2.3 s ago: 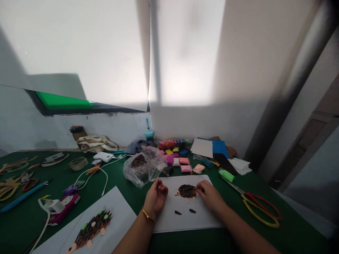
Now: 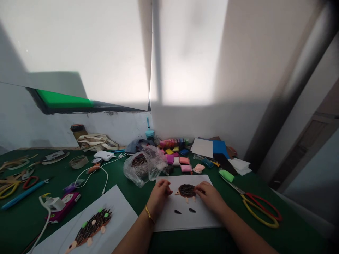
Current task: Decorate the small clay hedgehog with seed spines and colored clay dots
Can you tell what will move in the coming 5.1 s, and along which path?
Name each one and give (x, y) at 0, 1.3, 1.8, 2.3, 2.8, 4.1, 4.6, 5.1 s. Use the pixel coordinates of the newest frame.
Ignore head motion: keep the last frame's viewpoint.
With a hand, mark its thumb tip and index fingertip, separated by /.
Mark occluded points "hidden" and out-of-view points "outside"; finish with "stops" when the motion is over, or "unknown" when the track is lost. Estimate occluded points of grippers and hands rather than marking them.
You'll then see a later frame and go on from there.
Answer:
dark seed: (177, 212) (173, 185) (173, 185) (173, 185) (173, 185) (174, 185) (185, 189) (197, 187)
dark seed: (192, 210) (196, 189) (196, 189) (196, 189) (196, 189) hidden hidden hidden
left hand: (169, 181)/(170, 184) (174, 185)/(172, 188) (174, 186)/(172, 188) (174, 185)/(172, 188) (174, 186)/(171, 188) (174, 186)/(172, 188) (187, 193)/(184, 185) (168, 181)/(167, 181)
right hand: (197, 190)/(194, 191) (199, 190)/(196, 190) (200, 191)/(197, 191) (199, 190)/(196, 190) (198, 189)/(195, 190) (198, 191)/(195, 191) (190, 195)/(186, 194) (201, 186)/(198, 185)

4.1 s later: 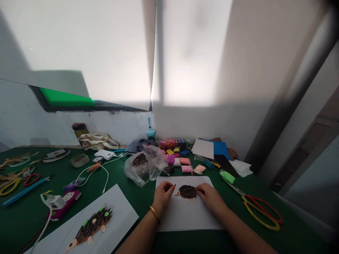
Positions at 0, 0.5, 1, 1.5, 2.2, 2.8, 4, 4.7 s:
dark seed: (175, 186) (186, 190) (198, 187) (198, 188) (197, 189) stops
left hand: (175, 186)/(173, 188) (188, 193)/(185, 186) (169, 181)/(168, 180) (170, 182)/(170, 183) stops
right hand: (198, 192)/(196, 192) (191, 195)/(187, 194) (202, 187)/(199, 186) (201, 188)/(199, 188) (199, 188)/(197, 189) (200, 189)/(197, 189) (201, 192)/(198, 193) (200, 193)/(197, 191)

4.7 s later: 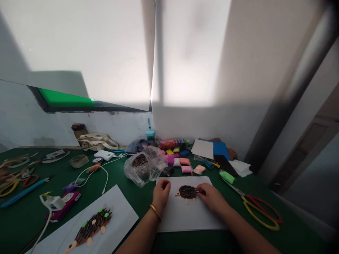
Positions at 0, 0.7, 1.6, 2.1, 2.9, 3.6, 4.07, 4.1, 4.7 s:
left hand: (170, 183)/(170, 184) (182, 191)/(184, 184) (191, 193)/(195, 187) (182, 189)/(185, 181) (181, 194)/(186, 185) (181, 195)/(187, 188) (182, 196)/(187, 190) (182, 196)/(187, 190) (172, 188)/(176, 185)
right hand: (199, 193)/(197, 191) (200, 192)/(199, 194) (200, 191)/(199, 194) (200, 189)/(198, 191) (197, 191)/(190, 185) (197, 195)/(190, 187) (198, 195)/(190, 188) (198, 194)/(190, 188) (200, 195)/(195, 196)

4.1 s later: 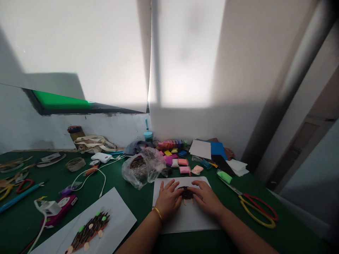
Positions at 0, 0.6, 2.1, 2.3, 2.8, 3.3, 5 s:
green clay packet: (225, 176) (225, 176) (225, 176) (225, 176) (203, 175) (189, 182) (193, 188)
left hand: (181, 198)/(185, 191) (170, 189)/(174, 186) (177, 207)/(185, 203) (171, 198)/(177, 195) (177, 186)/(178, 184) (186, 184)/(188, 180) (186, 189)/(188, 190)
right hand: (196, 195)/(188, 189) (198, 196)/(193, 197) (201, 188)/(197, 192) (205, 182)/(203, 181) (204, 177)/(201, 170) (193, 185)/(188, 179) (192, 192)/(189, 193)

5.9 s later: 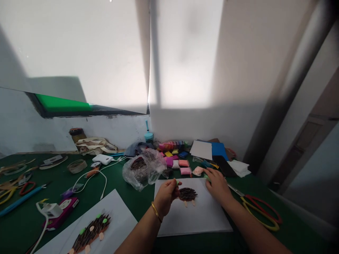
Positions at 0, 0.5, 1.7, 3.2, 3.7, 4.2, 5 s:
small green clay piece: (175, 180) hidden (205, 194) hidden hidden hidden (204, 196)
left hand: (177, 179)/(181, 183) (188, 192)/(188, 192) (181, 189)/(182, 189) unknown
right hand: (208, 180)/(203, 170) (186, 193)/(186, 196) (206, 193)/(204, 195) (173, 216)/(165, 181) (172, 212)/(166, 180) (173, 208)/(169, 178) (200, 180)/(196, 172)

